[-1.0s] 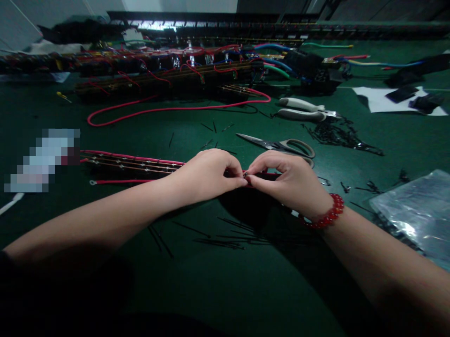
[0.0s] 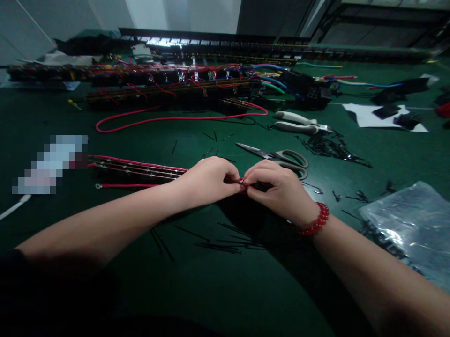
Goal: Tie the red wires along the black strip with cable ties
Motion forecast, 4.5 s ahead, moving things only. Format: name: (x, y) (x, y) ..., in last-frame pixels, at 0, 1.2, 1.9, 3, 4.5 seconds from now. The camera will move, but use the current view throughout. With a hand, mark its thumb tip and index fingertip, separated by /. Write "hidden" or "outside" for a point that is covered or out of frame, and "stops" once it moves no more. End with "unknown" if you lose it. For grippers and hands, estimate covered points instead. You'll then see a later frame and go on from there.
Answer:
left hand: (242, 185)/(235, 190) (239, 179)/(237, 183) (239, 180)/(239, 186) (237, 190)/(237, 194) (226, 189)/(229, 181)
right hand: (247, 186)/(245, 190) (247, 193)/(242, 191) (243, 188)/(242, 190) (240, 192)/(241, 192) (244, 192)/(237, 180)

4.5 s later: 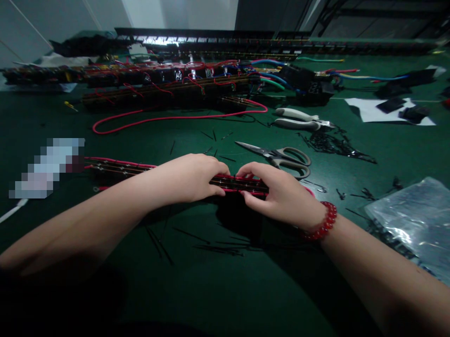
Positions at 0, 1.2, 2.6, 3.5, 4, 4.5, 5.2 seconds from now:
black cable tie: (235, 183) (236, 187) (235, 193) (235, 193) (236, 193) (234, 191) (235, 189)
left hand: (225, 190)/(228, 180) (227, 183)/(226, 182) stops
right hand: (244, 192)/(237, 180) (244, 187)/(240, 191) (239, 196)/(239, 202) (239, 203)/(242, 208) (239, 206)/(243, 213) (237, 200)/(238, 206) (245, 192)/(244, 201)

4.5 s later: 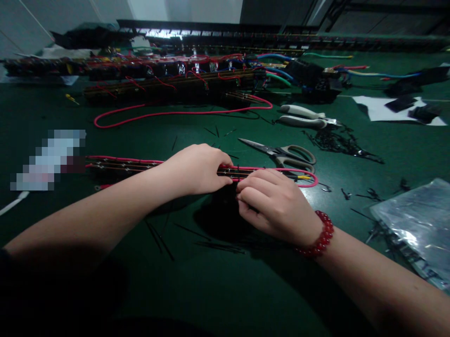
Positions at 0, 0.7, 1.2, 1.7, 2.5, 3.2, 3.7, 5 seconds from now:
black cable tie: (237, 188) (238, 186) (237, 188) (241, 188) (239, 180) stops
right hand: (240, 197)/(241, 203) (249, 189)/(248, 199) (245, 199)/(242, 204) (250, 192)/(249, 200) (246, 190)/(243, 184) (243, 185)/(237, 178) stops

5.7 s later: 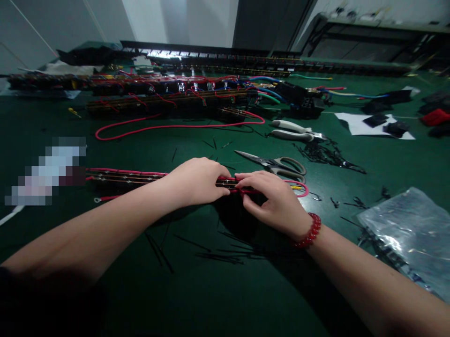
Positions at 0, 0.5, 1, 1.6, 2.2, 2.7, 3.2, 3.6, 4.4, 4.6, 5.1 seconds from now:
black cable tie: (235, 189) (237, 194) (238, 197) (238, 200) (238, 200) (238, 200) hidden hidden hidden hidden hidden

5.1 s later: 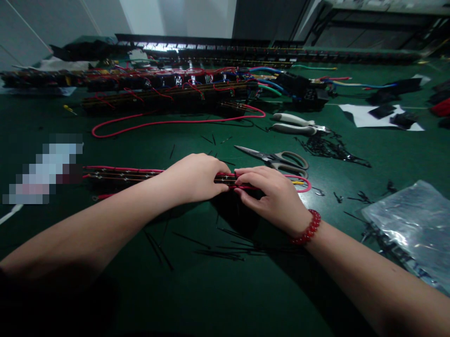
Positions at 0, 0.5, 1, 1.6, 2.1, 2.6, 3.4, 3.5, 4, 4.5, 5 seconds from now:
black strip with red wires: (194, 181) (194, 181) (194, 181) (195, 182) (199, 184) (210, 186) stops
left hand: (229, 185)/(231, 178) (228, 185)/(230, 178) (221, 189)/(225, 173) (206, 187)/(203, 178) (211, 188)/(211, 179) (222, 191)/(220, 180) (218, 192)/(216, 179) (214, 192)/(213, 180) (215, 189)/(216, 181) stops
right hand: (239, 189)/(234, 185) (239, 189)/(234, 186) (239, 189)/(234, 185) (239, 189)/(234, 186) (243, 189)/(246, 188) (239, 192)/(237, 179) stops

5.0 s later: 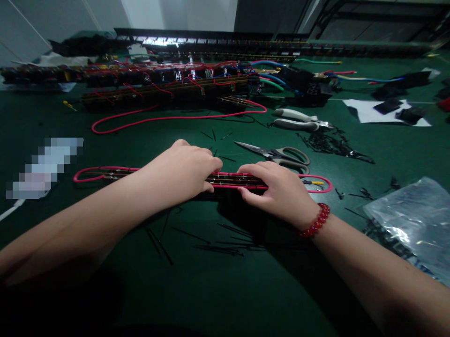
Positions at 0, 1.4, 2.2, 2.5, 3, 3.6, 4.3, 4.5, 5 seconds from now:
black cable tie: hidden hidden hidden (230, 228) (228, 180) (229, 179) (235, 181) (240, 181) (257, 171)
left hand: (216, 185)/(214, 176) (216, 219)/(219, 222) (221, 217)/(224, 218) (222, 219)/(224, 217) (217, 187)/(215, 186) (218, 187)/(212, 187) (220, 185)/(218, 190) (225, 187)/(224, 190) (221, 186)/(218, 176)
right hand: (240, 188)/(237, 174) (241, 187)/(238, 174) (241, 188)/(237, 175) (241, 187)/(238, 175) (241, 188)/(237, 176) (238, 190)/(234, 187) (245, 184)/(240, 182) (246, 182)/(243, 180) (263, 163)/(268, 160)

